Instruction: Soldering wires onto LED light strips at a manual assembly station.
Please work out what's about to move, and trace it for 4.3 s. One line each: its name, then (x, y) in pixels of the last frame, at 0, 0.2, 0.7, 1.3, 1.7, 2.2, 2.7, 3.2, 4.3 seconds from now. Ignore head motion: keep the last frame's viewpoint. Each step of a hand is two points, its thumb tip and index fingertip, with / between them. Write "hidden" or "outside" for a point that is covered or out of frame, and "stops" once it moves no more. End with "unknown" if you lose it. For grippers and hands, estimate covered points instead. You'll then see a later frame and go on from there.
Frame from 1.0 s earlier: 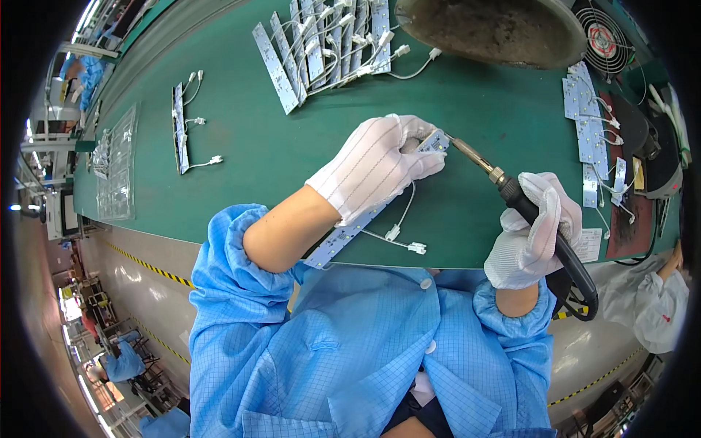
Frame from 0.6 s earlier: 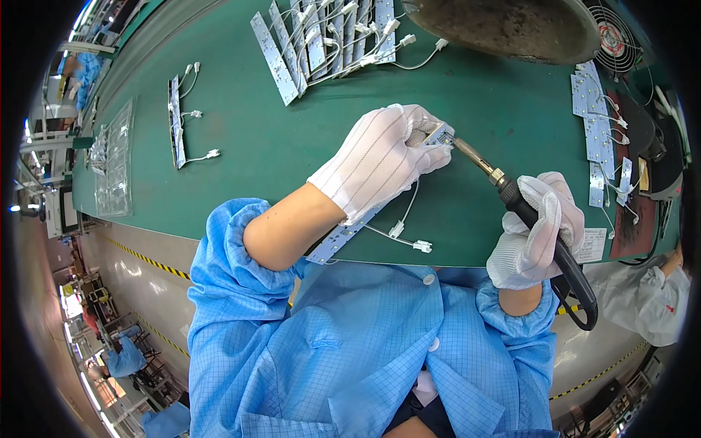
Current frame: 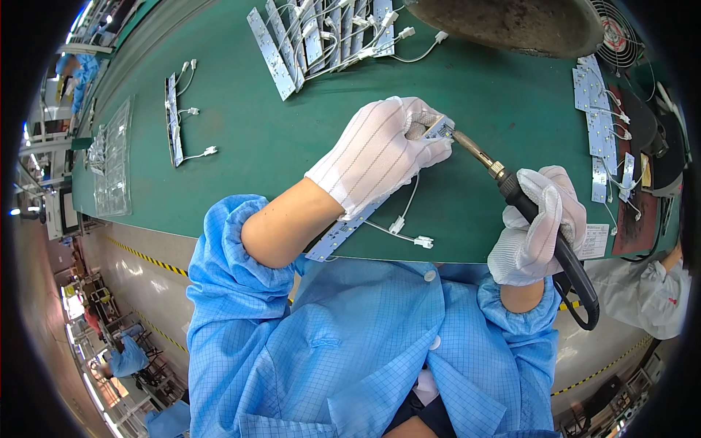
soldering iron with black handle: (519, 197) (528, 197) (522, 199) (534, 198) (544, 188) (537, 179) (538, 181) (538, 183) (500, 201)
LED strip with white wires: (379, 195) (378, 191) (379, 192) (386, 185) (323, 183) (171, 125) stops
LED strip with white wires: (271, 54) (271, 54) (271, 54) (271, 54) (271, 54) (271, 54) (271, 54) (126, 59) (434, 129)
left hand: (446, 151)/(428, 129) (443, 148)/(425, 129) (442, 151)/(425, 128) (428, 143)/(401, 93) (318, 219)/(321, 157) (159, 114)/(159, 122) (309, 70)/(270, 56) (171, 74)/(178, 41) (424, 155)/(422, 146)
right hand: (545, 206)/(538, 178) (539, 200)/(552, 176) (524, 208)/(545, 182) (540, 196)/(558, 178) (559, 187)/(572, 172) (541, 177)/(561, 159) (547, 180)/(545, 156) (537, 173)/(561, 164) (513, 205)/(511, 178)

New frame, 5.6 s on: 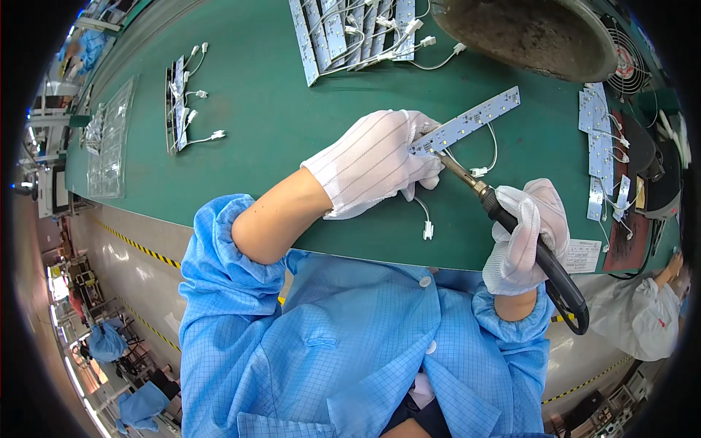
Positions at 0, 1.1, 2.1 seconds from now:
soldering iron with black handle: (503, 216) (525, 216) (524, 219)
LED strip with white wires: (438, 139) (425, 168) (424, 169)
left hand: (430, 160)/(434, 148) (446, 171)/(428, 145) (441, 173)/(411, 153)
right hand: (523, 218)/(520, 195) (536, 217)/(543, 197) (530, 218)/(540, 200)

